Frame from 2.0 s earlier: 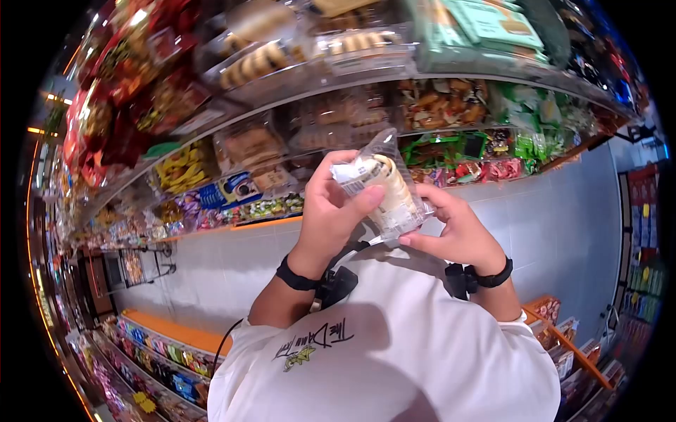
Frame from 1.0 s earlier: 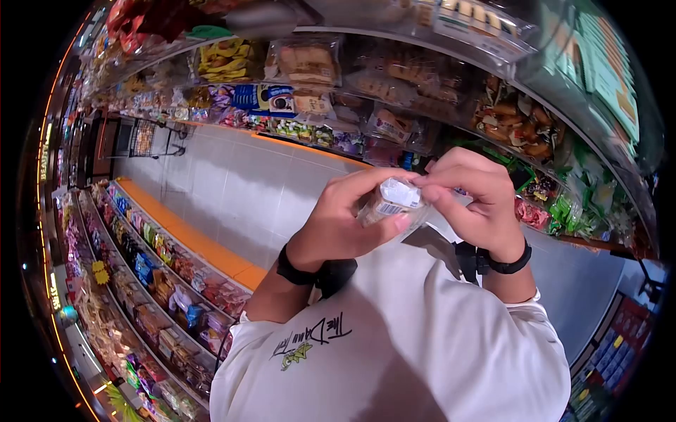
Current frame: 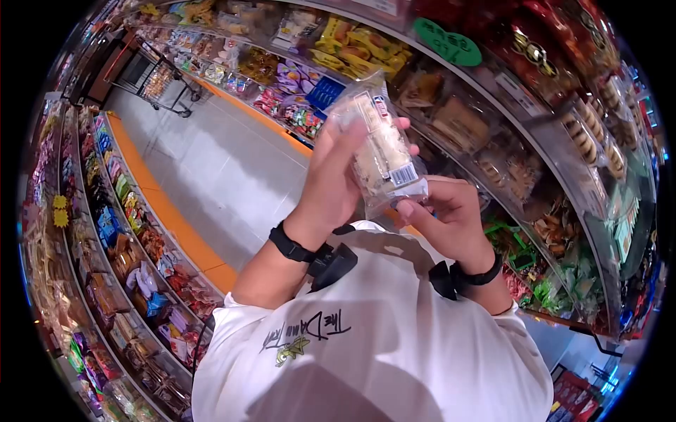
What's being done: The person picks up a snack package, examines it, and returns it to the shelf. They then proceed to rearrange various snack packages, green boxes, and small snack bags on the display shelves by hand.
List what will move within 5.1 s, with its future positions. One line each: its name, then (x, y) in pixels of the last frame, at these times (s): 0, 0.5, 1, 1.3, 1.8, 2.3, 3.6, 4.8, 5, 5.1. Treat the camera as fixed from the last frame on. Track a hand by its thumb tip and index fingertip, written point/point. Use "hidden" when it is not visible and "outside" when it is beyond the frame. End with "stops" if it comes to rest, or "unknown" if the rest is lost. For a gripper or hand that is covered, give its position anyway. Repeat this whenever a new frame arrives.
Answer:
striped bread in clear wrapper: (375, 142) (395, 139) (427, 155) (473, 160) (583, 262) (588, 265) (556, 217) (551, 218) (562, 230) (568, 231)
striped bread in clear wrapper: hidden hidden hidden (613, 158) (613, 158) (613, 158) (604, 154) (601, 137) (608, 140) (611, 145)
left hand: (351, 110)/(378, 102) (391, 108)/(405, 111) (426, 119)/(440, 132) (488, 142)/(474, 121) (575, 276)/(599, 262) (578, 277)/(598, 278) (542, 223)/(563, 172) (543, 226)/(557, 179) (554, 234)/(569, 187) (559, 237)/(576, 190)
right hand: (396, 209)/(392, 203) (410, 188)/(394, 188) (437, 207)/(420, 204) (488, 218)/(480, 222) (587, 258)/(583, 260) (591, 294)/(591, 249) (610, 170)/(616, 149) (615, 152)/(617, 139) (622, 157)/(626, 147) (632, 166)/(635, 155)

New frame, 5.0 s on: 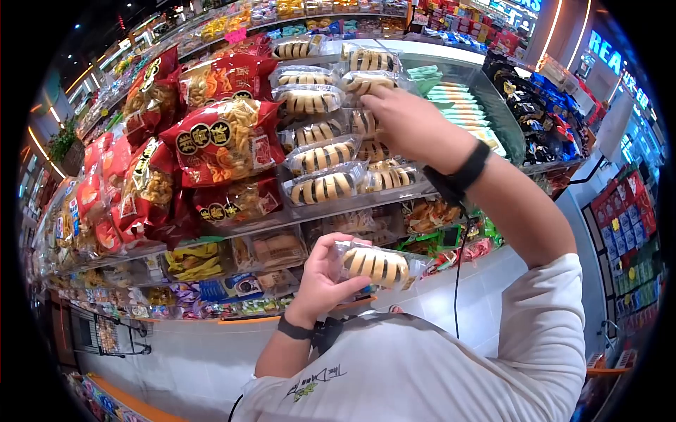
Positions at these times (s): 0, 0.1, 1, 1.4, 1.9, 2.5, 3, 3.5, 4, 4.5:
striped bread in clear wrapper: (376, 266) (380, 263) (396, 133) (386, 136) (383, 150) stops
striped bread in clear wrapper: (306, 78) (306, 78) (306, 78) (306, 78) (306, 78) hidden hidden hidden (319, 72) (328, 72)
striped bread in clear wrapper: (308, 101) (308, 101) (308, 101) (308, 101) (308, 101) hidden hidden (324, 91) (319, 97) (319, 97)
left hand: (368, 282)/(348, 235) (373, 280)/(351, 233) (378, 152)/(358, 124) (370, 145)/(366, 120) (364, 146)/(361, 136) (349, 95)/(351, 78) (361, 88)/(354, 82) (294, 107)/(297, 83) (301, 106)/(293, 93) (301, 102)/(291, 96)
right hand: (380, 127)/(375, 113) (386, 126)/(383, 109) (427, 145)/(419, 110) (414, 144)/(413, 126) (416, 149)/(413, 140) (402, 98)/(396, 78) (400, 76)/(396, 75) (342, 103)/(334, 76) (341, 80)/(342, 80) (354, 86)/(339, 68)

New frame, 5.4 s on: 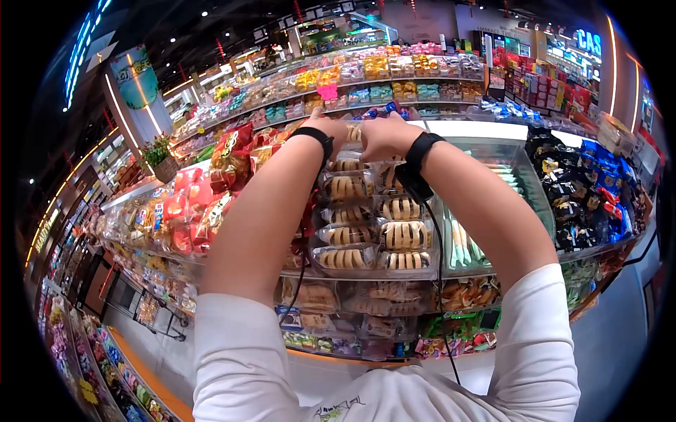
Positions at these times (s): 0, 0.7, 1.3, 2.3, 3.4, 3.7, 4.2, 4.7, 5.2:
striped bread in clear wrapper: (354, 134) (354, 135) (355, 149) (349, 127) (354, 151) (348, 150) (351, 147) (356, 146) (361, 146)
left hand: (324, 160)/(337, 142) (336, 152)/(328, 146) (334, 161)/(342, 142) (291, 171)/(299, 158) (320, 168)/(325, 166) (318, 161)/(326, 158) (322, 160)/(328, 158) (330, 154)/(328, 153) (341, 145)/(340, 149)
right hand: (374, 156)/(367, 149) (373, 146)/(363, 141) (369, 157)/(361, 141) (365, 138)/(353, 123) (365, 150)/(345, 155) (365, 144)/(362, 141) (377, 155)/(377, 154) (376, 145)/(376, 142) (375, 149)/(376, 144)

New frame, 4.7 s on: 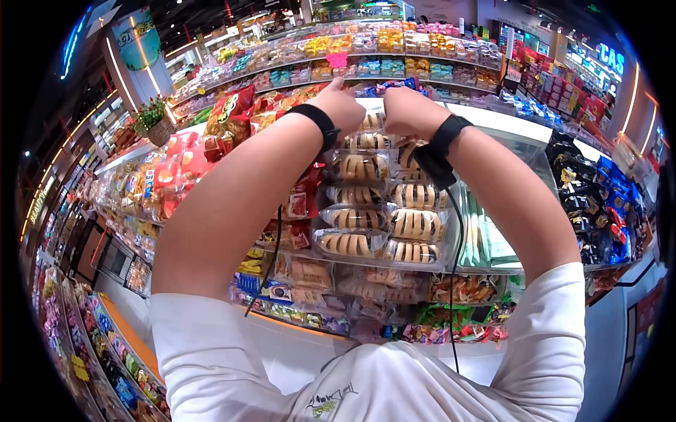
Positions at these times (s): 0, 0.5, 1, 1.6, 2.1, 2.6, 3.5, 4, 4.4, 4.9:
striped bread in clear wrapper: (372, 120) (377, 122) (375, 118) (375, 119) (386, 102) (406, 147) (324, 292) (357, 286) (364, 221) (363, 112)
striped bread in clear wrapper: (364, 140) (364, 140) (364, 140) (364, 140) (364, 140) (364, 140) (364, 140) (364, 140) (363, 135) (374, 90)
left hand: (342, 127)/(339, 125) (355, 118)/(353, 121) (334, 135)/(339, 131) (340, 125)/(343, 128) (371, 108)/(372, 84) (412, 121)/(393, 111) (322, 302)/(323, 265) (352, 307)/(336, 260) (363, 233)/(338, 194) (355, 125)/(342, 96)
right hand: (394, 122)/(394, 119) (391, 126)/(392, 121) (395, 138)/(406, 136) (396, 138)/(404, 137) (390, 68)/(406, 73) (398, 73)/(399, 58) (364, 299)/(364, 270) (386, 144)/(391, 127) (386, 113)/(382, 113) (405, 77)/(392, 73)

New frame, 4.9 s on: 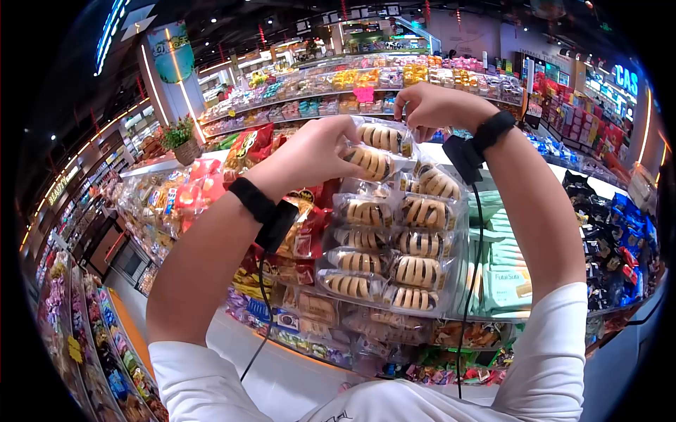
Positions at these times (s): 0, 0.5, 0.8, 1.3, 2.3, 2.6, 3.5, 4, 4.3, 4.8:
striped bread in clear wrapper: (436, 183) (436, 183) (436, 183) (436, 183) (436, 183) (436, 183) (434, 162) (435, 167) (431, 165) (430, 173)
striped bread in clear wrapper: (368, 161) (385, 176) (381, 183) (370, 188) stops
striped bread in clear wrapper: (382, 137) (407, 106) (396, 124) (371, 139) (374, 169) stops
left hand: (360, 174)/(350, 143) (370, 183)/(366, 162) (360, 194)/(376, 174) (328, 153)/(333, 147) (336, 168)/(343, 162) (342, 242)/(345, 238) (388, 357)/(385, 355) (367, 355)/(365, 354) (348, 353)/(348, 349) (340, 352)/(340, 348)
right hand: (413, 125)/(402, 119) (437, 97)/(426, 92) (424, 112)/(412, 106) (390, 120)/(376, 120) (400, 140)/(395, 140) (436, 164)/(443, 146) (443, 171)/(427, 145) (446, 169)/(431, 150) (438, 165)/(425, 146) (437, 178)/(426, 155)

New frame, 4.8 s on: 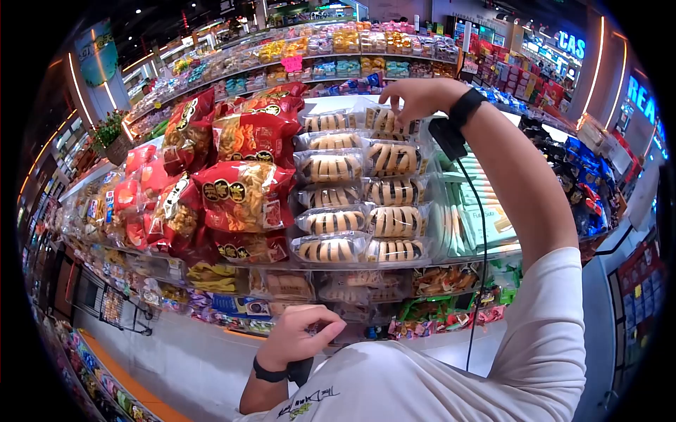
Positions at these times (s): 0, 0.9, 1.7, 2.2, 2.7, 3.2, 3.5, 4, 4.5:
striped bread in clear wrapper: (394, 159) (394, 159) (394, 159) (394, 159) (394, 159) (403, 159) (410, 158) (418, 159) (414, 164)
striped bread in clear wrapper: (390, 121) (395, 131) (392, 127) (398, 128) (393, 129) (406, 129) stops
left hand: (340, 326)/(338, 322) (358, 336)/(356, 333) (357, 325)/(356, 323) (395, 168)/(397, 151) (370, 125)/(371, 115) (380, 156)/(381, 140) (376, 153)/(379, 146) (380, 156)/(383, 144) (380, 148)/(388, 131)
right hand: (399, 125)/(383, 104) (411, 119)/(390, 87) (412, 136)/(396, 124) (413, 138)/(391, 121) (418, 139)/(396, 121) (424, 156)/(412, 140) (426, 147)/(417, 136) (431, 145)/(422, 129) (405, 149)/(396, 107)

